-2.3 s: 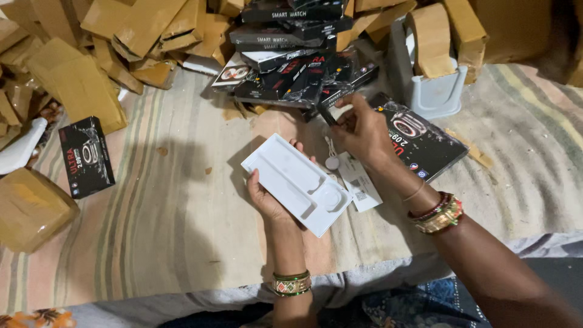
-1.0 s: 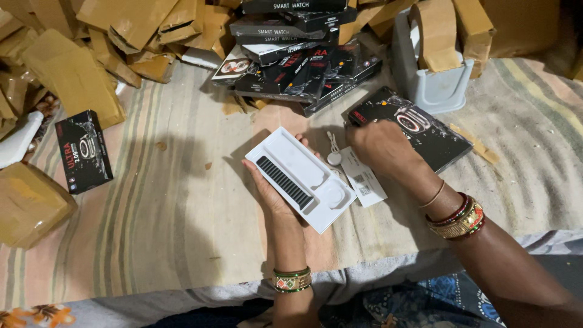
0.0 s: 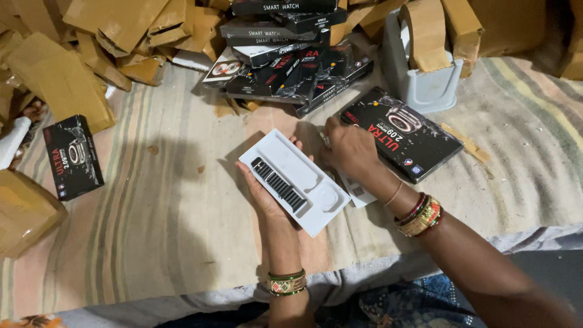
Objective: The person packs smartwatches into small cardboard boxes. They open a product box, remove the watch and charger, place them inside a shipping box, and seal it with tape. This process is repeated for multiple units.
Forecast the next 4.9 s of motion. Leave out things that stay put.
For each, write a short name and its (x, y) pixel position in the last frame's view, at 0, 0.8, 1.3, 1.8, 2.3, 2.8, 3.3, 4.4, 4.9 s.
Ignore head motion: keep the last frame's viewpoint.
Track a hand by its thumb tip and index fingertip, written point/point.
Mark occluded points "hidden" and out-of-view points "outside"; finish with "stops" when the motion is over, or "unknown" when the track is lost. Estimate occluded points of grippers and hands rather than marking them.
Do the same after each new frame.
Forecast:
white plastic tray: (294, 181) (293, 182) (286, 187) (288, 185) (291, 186) (291, 186) (287, 183) (311, 176) (328, 166)
black ribbed strap with buckle: (279, 185) (279, 187) (272, 192) (273, 189) (276, 189) (277, 192) (278, 190) (320, 184) (322, 177)
white charger cable: hidden (297, 175) (284, 178) (286, 176) (291, 177) (290, 178) (294, 176) hidden hidden
smartwatch body: hidden hidden hidden (380, 96) (427, 116) (358, 152) (327, 193) hidden (373, 177)
white paper leaflet: (359, 191) (359, 191) (359, 191) (359, 191) (359, 191) (359, 191) (359, 191) (319, 158) (331, 160)
left hand: (234, 165)/(277, 136) (235, 169)/(275, 141) (226, 174)/(266, 141) (232, 170)/(270, 141) (236, 167)/(275, 140) (235, 172)/(271, 143) (235, 172)/(268, 143) (267, 165)/(294, 136) (272, 156)/(303, 124)
right hand: (324, 148)/(331, 131) (341, 169)/(351, 156) (336, 195)/(311, 168) (412, 81)/(379, 77) (449, 86)/(417, 105) (356, 146)/(352, 137) (326, 193)/(334, 187) (339, 162)/(342, 144) (368, 161)/(387, 121)

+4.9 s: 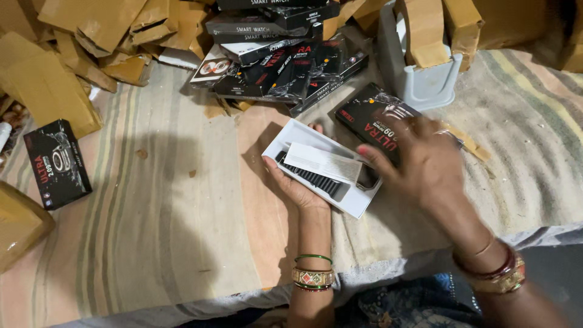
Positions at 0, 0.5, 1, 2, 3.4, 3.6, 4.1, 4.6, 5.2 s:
black Ultra watch box lid: (387, 123) (350, 132) (315, 166) (346, 144) (371, 121) (407, 105) (435, 135) (489, 127) (512, 127)
brown cardboard shipping box: hidden hidden hidden hidden (221, 145) (237, 156) (252, 153) (318, 179) (316, 179)
small taped cardboard box: hidden hidden hidden hidden (166, 106) (177, 122) stops
left hand: (262, 159)/(294, 125) (263, 161)/(288, 132) (259, 165)/(296, 127) (193, 141)/(197, 137) (244, 168)/(234, 161) (373, 202)/(376, 196) (260, 182)/(268, 125) (358, 209)/(356, 151) (366, 178)/(358, 161)
right hand: (361, 162)/(380, 120) (369, 177)/(372, 129) (331, 216)/(326, 160) (406, 139)/(406, 126) (426, 134)/(429, 125) (457, 134)/(462, 124) (477, 137)/(477, 129) (514, 128)/(520, 120) (506, 129)/(511, 122)

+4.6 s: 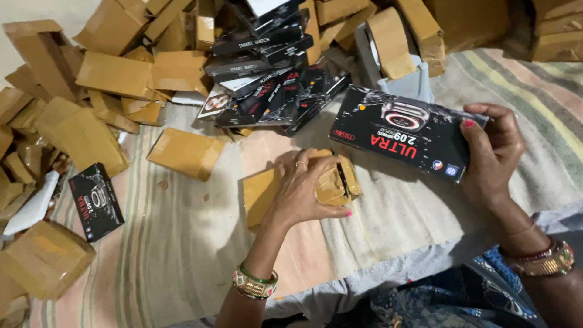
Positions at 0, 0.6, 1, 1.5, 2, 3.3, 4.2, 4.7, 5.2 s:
black Ultra watch box lid: (404, 133) (401, 140) (403, 139) (401, 140) (403, 151) (380, 165) (353, 166) (341, 124) (340, 123)
brown cardboard shipping box: (296, 190) (294, 190) (298, 187) (295, 191) (296, 193) (286, 194) (312, 189) (352, 147) (354, 145)
left hand: (341, 212)/(334, 161) (346, 184)/(338, 169) (350, 185)/(332, 164) (345, 194)/(332, 155) (358, 203)/(329, 150) (340, 222)/(330, 140) (371, 195)/(340, 119) (383, 147)/(308, 99) (377, 126)/(324, 106)
right hand: (467, 124)/(471, 115) (460, 125)/(464, 118) (461, 127)/(467, 116) (459, 127)/(463, 117) (455, 134)/(459, 120) (401, 132)/(392, 127) (356, 157)/(343, 139) (390, 103)/(393, 65) (393, 117)/(378, 96)

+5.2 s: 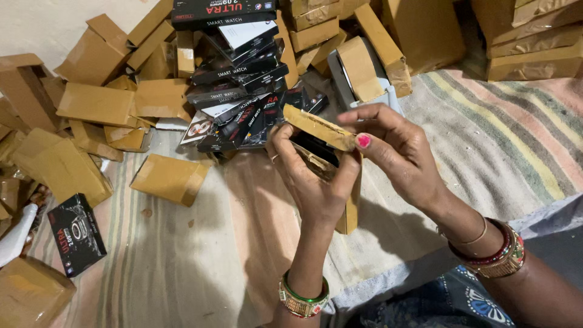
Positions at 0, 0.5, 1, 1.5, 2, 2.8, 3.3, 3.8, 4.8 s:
black Ultra watch box lid: (314, 146) (332, 146) hidden hidden hidden hidden hidden hidden hidden
brown cardboard shipping box: (328, 166) (337, 173) (332, 176) (333, 179) (331, 181) (299, 200) (297, 200) (297, 200) (302, 191)
piece of brown tape: hidden hidden hidden hidden hidden hidden hidden (375, 103) (397, 103)
left hand: (348, 148)/(298, 130) (311, 143)/(290, 114) (312, 139)/(303, 110) (305, 145)/(309, 133) (329, 158)/(308, 140) (319, 165)/(312, 146) (344, 122)/(347, 62) (348, 105)/(367, 61) (320, 161)/(320, 134)
right hand: (361, 140)/(347, 120) (359, 140)/(344, 121) (354, 145)/(339, 125) (344, 177)/(335, 135) (368, 165)/(365, 137) (346, 167)/(348, 170) (364, 91)/(380, 87) (378, 108)/(384, 117) (403, 117)/(407, 120)

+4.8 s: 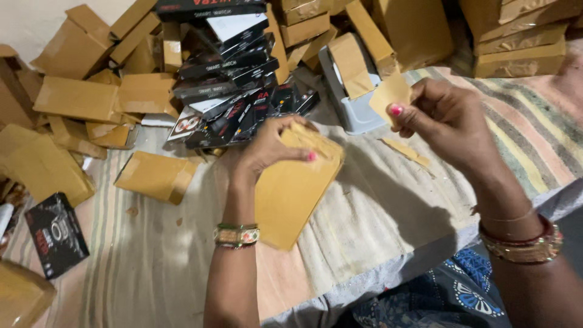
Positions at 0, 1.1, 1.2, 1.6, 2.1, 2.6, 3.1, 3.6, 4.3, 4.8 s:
brown cardboard shipping box: (296, 185) (242, 214) (246, 213) (243, 216) (249, 214) (250, 209) (250, 203) (255, 205) (298, 191) (296, 198)
piece of brown tape: (390, 96) (233, 171) (236, 172) (234, 176) (236, 179) (237, 181) (244, 176) (249, 178) (317, 151) hidden
left hand: (314, 155)/(314, 128) (235, 183)/(227, 170) (252, 183)/(229, 169) (249, 178)/(230, 176) (211, 165)/(206, 148) (240, 177)/(225, 173) (246, 187)/(219, 178) (250, 186)/(225, 180) (277, 200)/(250, 184) (292, 189)/(265, 174)
right hand: (396, 109)/(400, 113) (249, 179)/(260, 171) (248, 179)/(260, 171) (240, 179)/(240, 155) (240, 199)/(214, 190) (246, 171)/(236, 162) (275, 157)/(255, 151) (274, 173)/(262, 159) (343, 152)/(349, 147) (302, 184)/(297, 152)

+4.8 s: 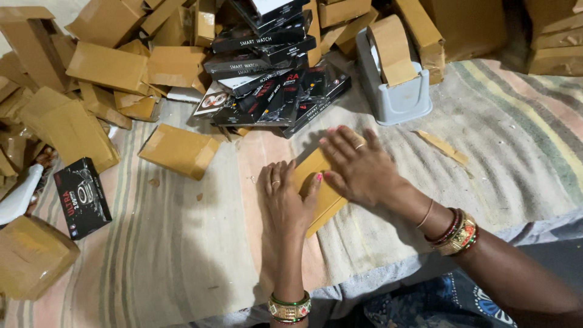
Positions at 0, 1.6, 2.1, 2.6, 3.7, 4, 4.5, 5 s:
brown cardboard shipping box: (321, 187) (347, 163) hidden hidden hidden hidden hidden hidden
plastic-wrapped black smartwatch box: (254, 107) (254, 107) (254, 107) (254, 107) (240, 117) (243, 118) (252, 119) (290, 187)
left hand: (317, 178)/(290, 160) (274, 192)/(273, 182) (289, 190)/(284, 183) (281, 180)/(276, 173) (242, 119)/(246, 128) (241, 114)/(247, 125) (207, 119)/(219, 127) (209, 126)/(223, 136)
right hand: (327, 173)/(326, 140) (368, 200)/(360, 138) unknown

